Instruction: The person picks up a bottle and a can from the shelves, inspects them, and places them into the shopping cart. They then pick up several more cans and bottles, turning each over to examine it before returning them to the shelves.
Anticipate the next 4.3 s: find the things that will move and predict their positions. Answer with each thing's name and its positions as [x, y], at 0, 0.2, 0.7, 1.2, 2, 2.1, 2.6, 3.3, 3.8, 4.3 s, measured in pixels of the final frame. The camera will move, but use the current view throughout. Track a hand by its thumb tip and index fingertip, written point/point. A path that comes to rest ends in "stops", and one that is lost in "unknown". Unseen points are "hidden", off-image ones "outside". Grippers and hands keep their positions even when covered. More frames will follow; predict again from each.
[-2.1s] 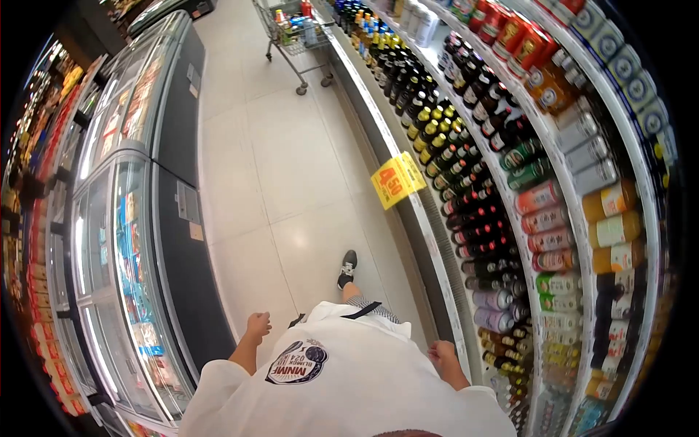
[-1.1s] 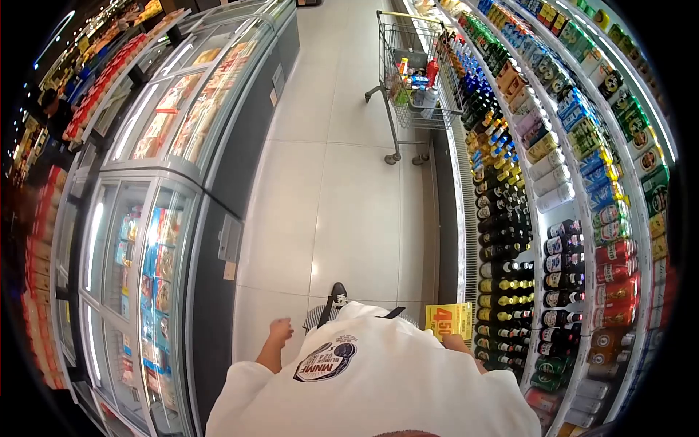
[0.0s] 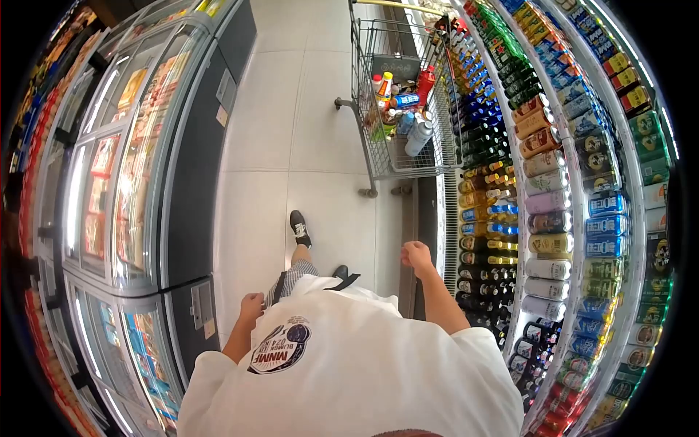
large silver-blue aluminium beer bottle: [419, 135] [419, 135] [419, 135] [419, 135] [418, 140] [418, 138] [421, 98] [404, 88] [406, 153] [390, 213]
left hand: [262, 294]/[262, 295] [256, 252]/[256, 256] [235, 155]/[234, 161] [220, 181]/[219, 188] [286, 85]/[279, 89] [274, 97]/[267, 102] [353, 46]/[353, 53] [387, 30]/[393, 58] [385, 89]/[401, 120] [399, 161]/[398, 180]
right hand: [406, 246]/[404, 248] [402, 258]/[400, 261] [396, 211]/[394, 215] [411, 144]/[413, 149] [420, 129]/[429, 129] [421, 129]/[430, 130] [439, 81]/[447, 86] [477, 78]/[466, 84] [480, 174]/[468, 166] [449, 256]/[442, 240]

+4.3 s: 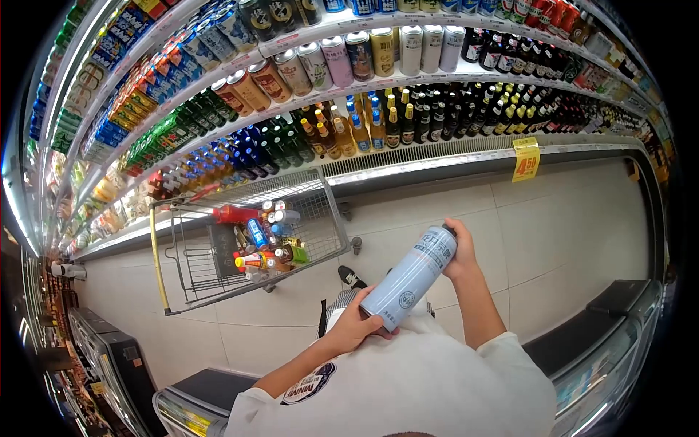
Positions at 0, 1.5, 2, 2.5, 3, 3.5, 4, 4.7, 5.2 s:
large silver-blue aluminium beer bottle: [410, 277] [333, 165] [383, 115] [461, 99] [490, 106] [493, 106] [488, 102] stops
left hand: [382, 317]/[383, 288] [310, 226]/[291, 170] [378, 162]/[351, 117] [413, 130]/[396, 117] [428, 136]/[414, 127] [425, 138]/[411, 130] [425, 140]/[410, 132] unknown
right hand: [449, 216]/[435, 228] [346, 124]/[353, 111] [405, 87]/[400, 76] [459, 87]/[477, 76] [491, 92]/[508, 89] [493, 94]/[510, 88] [487, 92]/[502, 85] [487, 88]/[500, 80] [486, 84]/[498, 78]

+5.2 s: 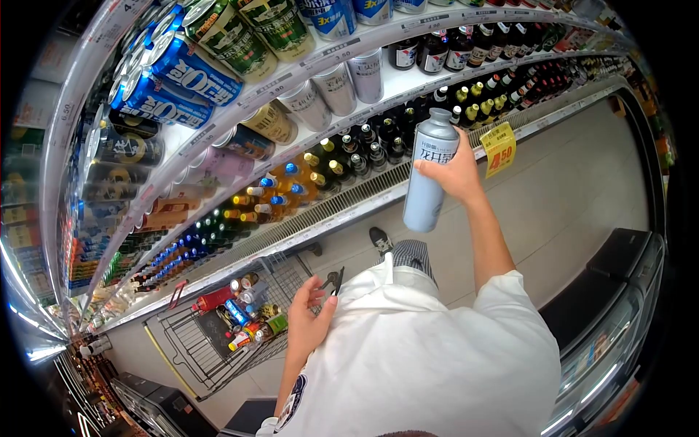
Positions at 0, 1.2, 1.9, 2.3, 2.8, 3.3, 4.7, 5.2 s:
large silver-blue aluminium beer bottle: [430, 172] [430, 66] [393, 68] [391, 68] [385, 70] stops
left hand: [335, 300]/[317, 279] [316, 342]/[316, 342] [315, 344]/[313, 346] [317, 346]/[313, 346] [315, 344]/[311, 344] [319, 352]/[319, 351] [234, 331]/[242, 324] [242, 324]/[247, 317]
right hand: [420, 164]/[444, 129] [426, 65]/[460, 59] [382, 60]/[409, 36] [383, 59]/[400, 39] [395, 81]/[404, 77] [384, 255]/[388, 253] [331, 317]/[339, 311] [320, 327]/[330, 321]

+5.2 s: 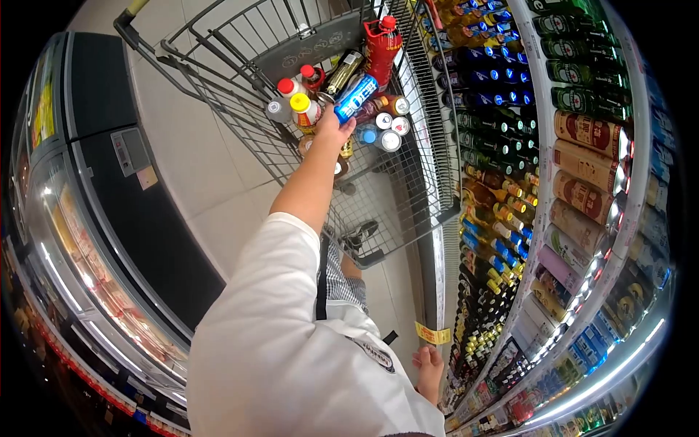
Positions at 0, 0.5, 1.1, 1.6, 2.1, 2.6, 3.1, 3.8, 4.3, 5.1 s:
blue beer can: [355, 98] [359, 98] [381, 138] [405, 310] [452, 347] [476, 353] [579, 368] [594, 344] stops
left hand: [327, 102]/[337, 110] [338, 104]/[343, 109] [367, 142]/[380, 151] [384, 378]/[425, 345] [445, 391]/[476, 340] [462, 389]/[478, 352] [414, 312]/[412, 291] [340, 279]/[337, 266] [346, 277]/[341, 266] [302, 215]/[298, 206]
right hand: [424, 349]/[423, 347] [416, 351]/[416, 349] [417, 341]/[418, 336] [377, 380]/[438, 360] [444, 391]/[485, 389] [482, 406]/[507, 369] [577, 392]/[584, 394] [608, 349]/[613, 355] [587, 338]/[597, 338] [436, 337]/[438, 331]

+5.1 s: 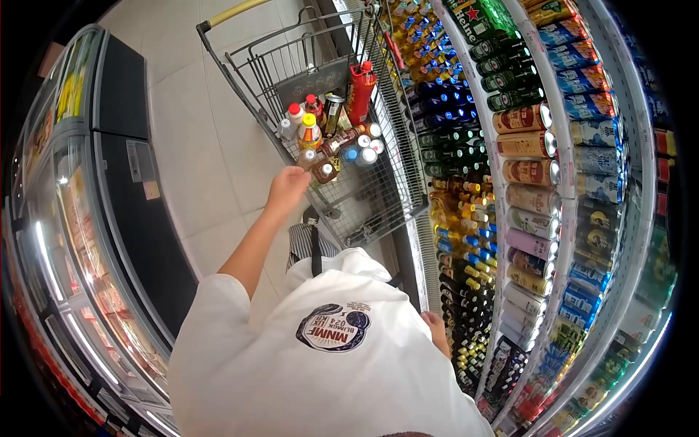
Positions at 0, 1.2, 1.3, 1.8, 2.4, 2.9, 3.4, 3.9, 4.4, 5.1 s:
black and gold beer can: [332, 114] [342, 113] [347, 116] [359, 140] [413, 234] [437, 269] [427, 271] [412, 284] [421, 299] [579, 411]
left hand: [308, 175]/[305, 174] [348, 116]/[342, 100] [348, 124]/[346, 108] [340, 123]/[342, 128] [378, 223]/[411, 256] [413, 302]/[421, 288] [399, 310]/[410, 290] [402, 278]/[399, 298] [404, 318]/[400, 300] [368, 272]/[368, 263]
right hand: [423, 315]/[424, 313] [387, 352]/[384, 354] [381, 354]/[379, 356] [411, 303]/[413, 301] [466, 225]/[444, 206] [478, 261]/[465, 247] [454, 267]/[463, 243] [474, 272]/[456, 265] [431, 319]/[454, 295] [579, 408]/[582, 419]

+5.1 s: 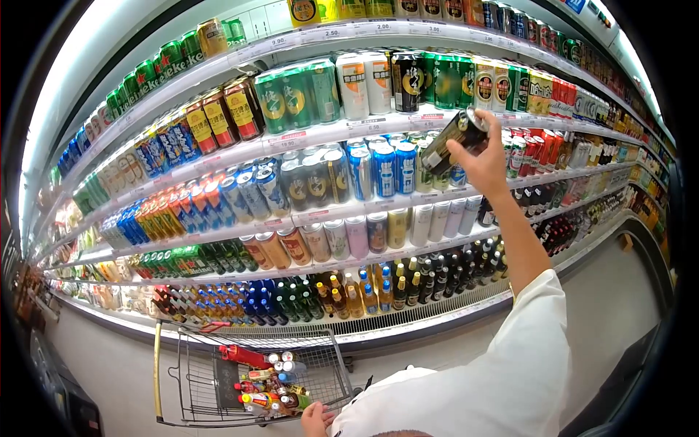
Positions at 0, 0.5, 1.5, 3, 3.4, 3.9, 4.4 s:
black and gold beer can: [454, 142] [442, 77] hidden hidden hidden hidden hidden
left hand: [321, 405]/[321, 401] [323, 415]/[324, 415] unknown
right hand: [453, 143]/[474, 114] [434, 79]/[446, 53] unknown

